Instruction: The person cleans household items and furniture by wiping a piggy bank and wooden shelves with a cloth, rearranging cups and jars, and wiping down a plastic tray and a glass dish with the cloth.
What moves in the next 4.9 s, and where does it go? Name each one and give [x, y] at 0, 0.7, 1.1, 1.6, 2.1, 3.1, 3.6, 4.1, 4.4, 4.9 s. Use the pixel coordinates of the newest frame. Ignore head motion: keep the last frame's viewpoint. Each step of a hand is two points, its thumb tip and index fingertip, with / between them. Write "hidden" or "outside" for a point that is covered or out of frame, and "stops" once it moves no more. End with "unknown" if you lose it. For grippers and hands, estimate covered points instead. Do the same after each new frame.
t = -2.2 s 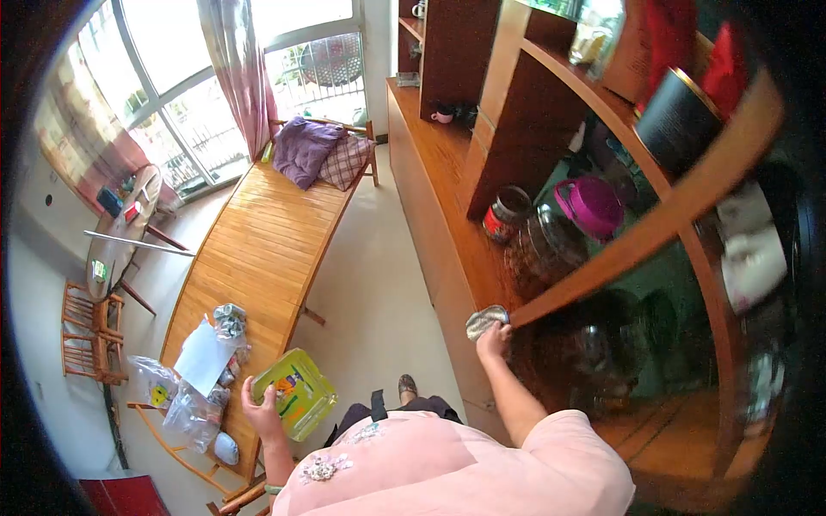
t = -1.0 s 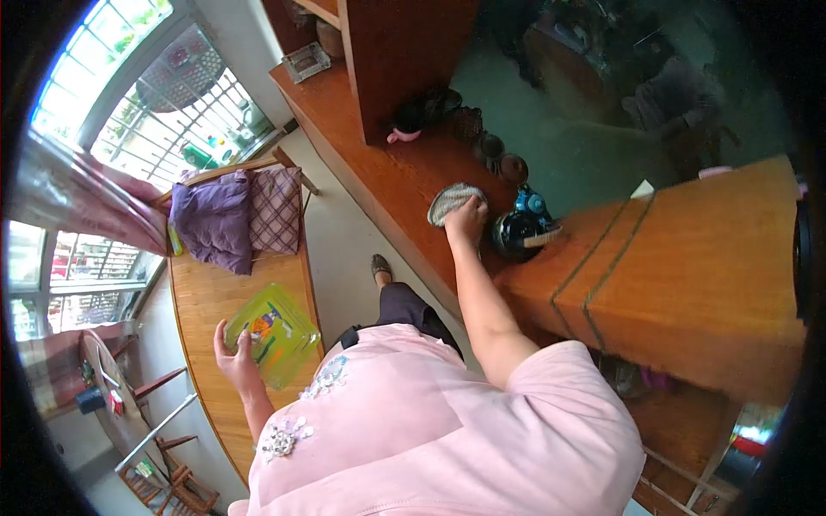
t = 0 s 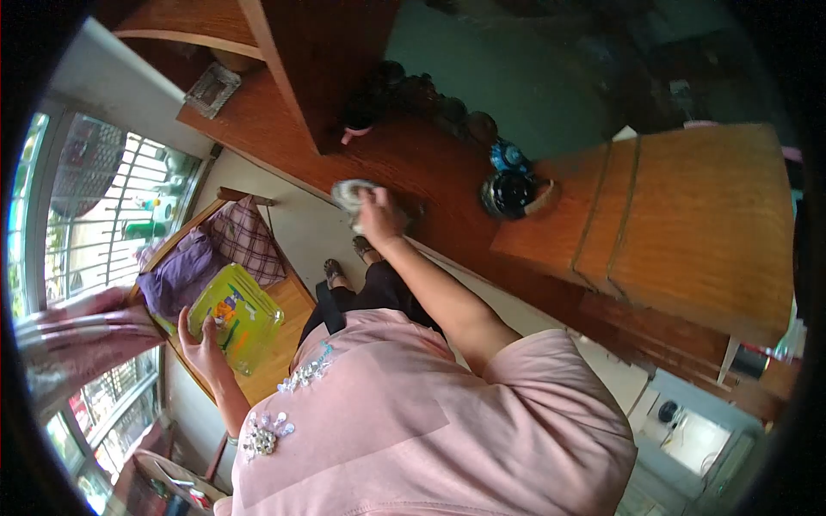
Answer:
green plastic tray: [236, 317] [382, 188] [384, 192] [363, 226] [256, 260] [223, 304] [194, 315] [180, 281] [202, 295] [226, 320]
gray-white cleaning cloth: [352, 199] [473, 245] [424, 208] [356, 154] [298, 186] [221, 237] [192, 260] [212, 282] [141, 275] [185, 289]
left hand: [209, 317]/[189, 307] [361, 180]/[361, 172] [367, 202]/[382, 190] [336, 209]/[355, 192] [269, 295]/[250, 257] [210, 339]/[212, 312] [186, 350]/[187, 314] [174, 327]/[172, 282] [184, 340]/[187, 290] [204, 357]/[206, 304]
right hand: [369, 202]/[373, 193] [473, 254]/[486, 241] [449, 195]/[439, 182] [366, 133]/[341, 137] [275, 203]/[283, 188] [172, 274]/[154, 255] [204, 261]/[182, 236] [225, 315]/[196, 292] [156, 282]/[134, 273] [181, 285]/[161, 268]

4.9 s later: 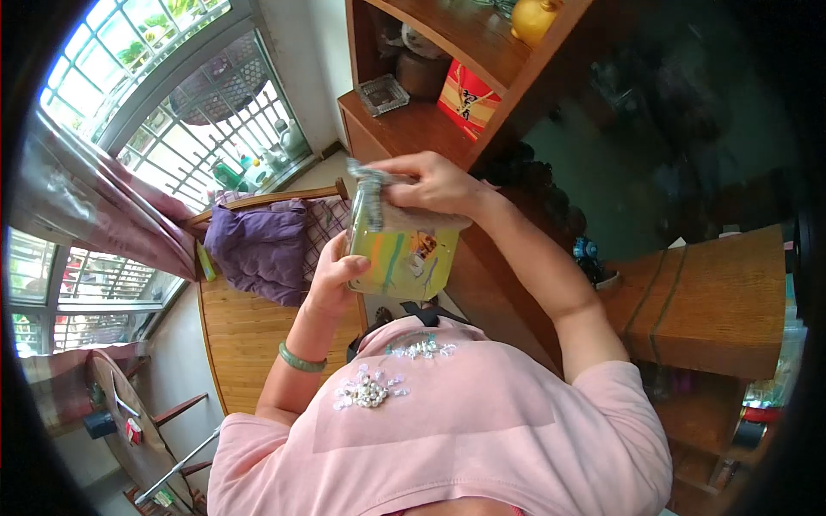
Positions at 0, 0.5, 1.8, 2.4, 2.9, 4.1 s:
green plastic tray: [403, 245] [395, 211] [402, 239] [509, 233] [520, 216] [512, 215]
gray-white cleaning cloth: [385, 203] [434, 180] [430, 223] [529, 315] [548, 323] [485, 258]
left hand: [365, 261]/[379, 229] [355, 239]/[369, 209] [344, 212]/[387, 208] [502, 263]/[508, 242] [504, 249]/[516, 232] [381, 138]/[379, 131]
right hand: [390, 195]/[367, 176] [439, 178]/[425, 167] [447, 222]/[440, 202] [545, 295]/[537, 293] [560, 309]/[552, 310] [494, 243]/[490, 249]

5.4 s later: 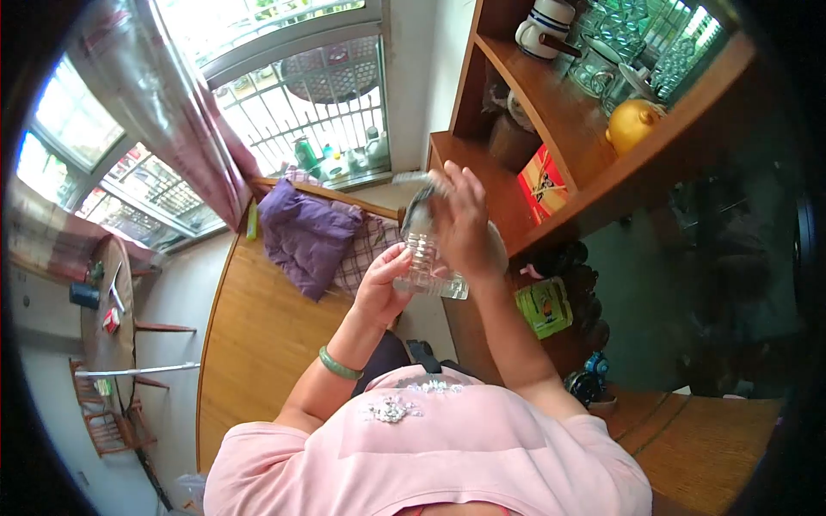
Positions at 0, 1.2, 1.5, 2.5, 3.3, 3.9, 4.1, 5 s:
gray-white cleaning cloth: [425, 210] [333, 366] [380, 331] [334, 357] [330, 364] [406, 318] [332, 361] [323, 360]
square glass dish: [427, 264] [300, 351] [324, 337] [356, 370] [329, 386] [329, 356] [334, 361] [340, 375]
left hand: [404, 251]/[421, 239] [308, 374]/[308, 364] [358, 383]/[358, 362] [315, 347]/[346, 339] [305, 336]/[333, 336] [285, 338]/[319, 330] [307, 339]/[324, 331] [339, 364]/[332, 342]
right hand: [435, 205]/[438, 180] [333, 368]/[326, 345] [360, 343]/[374, 315] [361, 363]/[355, 350] [338, 368]/[336, 364] [416, 310]/[402, 303] [353, 361]/[336, 347] [344, 371]/[345, 360]

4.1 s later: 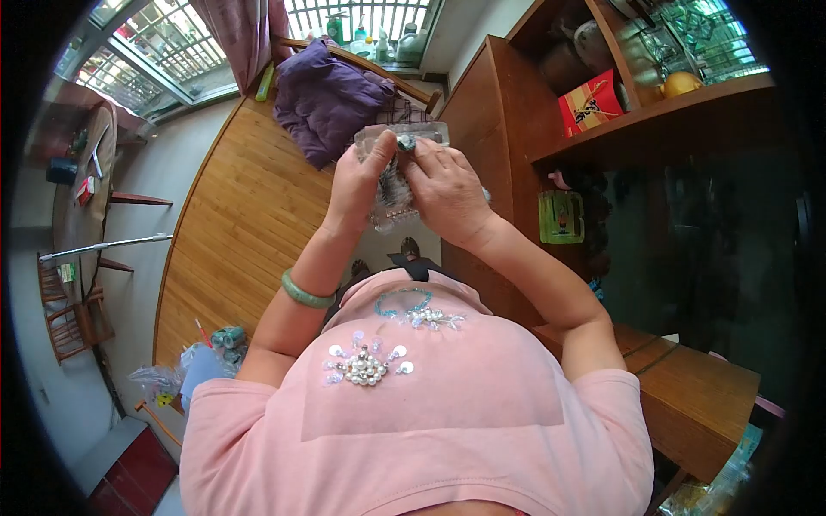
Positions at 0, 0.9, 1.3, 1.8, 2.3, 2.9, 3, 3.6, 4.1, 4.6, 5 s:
gray-white cleaning cloth: [398, 174] [430, 138] [459, 176] [455, 141] [502, 180] [438, 157] [429, 153] [461, 222] [432, 122] [405, 139] [467, 140]
square glass dish: [401, 174] [403, 193] [436, 215] [415, 194] [423, 167] [435, 172] [426, 171] [418, 152] [422, 102] [395, 111] [401, 116]
left hand: [382, 135]/[394, 140] [407, 178]/[404, 152] [419, 223]/[427, 190] [383, 176]/[413, 172] [387, 138]/[415, 138] [411, 123]/[426, 136] [413, 122]/[420, 137] [398, 112]/[404, 120] [398, 108]/[390, 94] [370, 111]/[369, 101] [366, 115]/[399, 107]
right hand: [423, 179]/[410, 156] [457, 154]/[457, 145] [452, 144]/[453, 140] [465, 151]/[472, 161] [516, 153]/[515, 165] [425, 196]/[416, 190] [440, 191]/[433, 187] [433, 180]/[425, 184] [426, 169]/[417, 145] [413, 195]/[396, 172] [447, 178]/[465, 148]

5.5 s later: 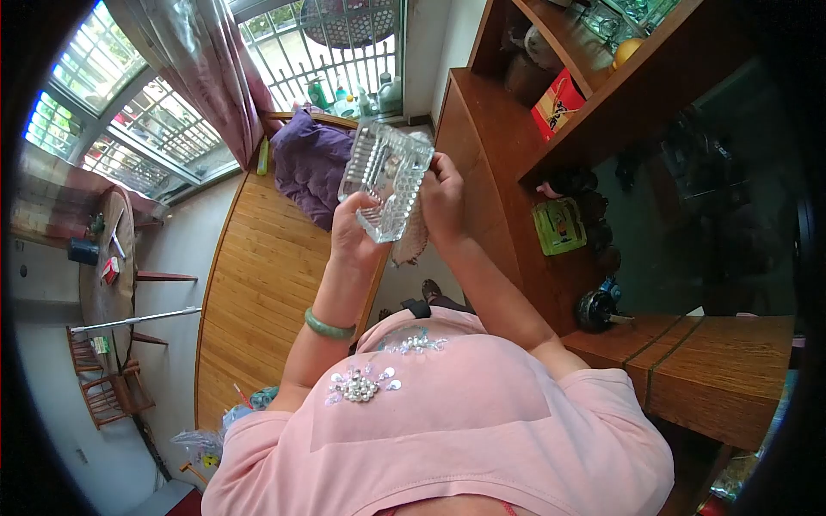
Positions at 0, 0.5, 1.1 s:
gray-white cleaning cloth: [412, 232] [420, 208] [459, 266]
square glass dish: [386, 179] [423, 177] [400, 182]
left hand: [370, 197]/[388, 176] [391, 188]/[397, 170] [374, 180]/[374, 168]
right hand: [423, 169]/[422, 154] [434, 183]/[411, 175] [476, 235]/[449, 228]

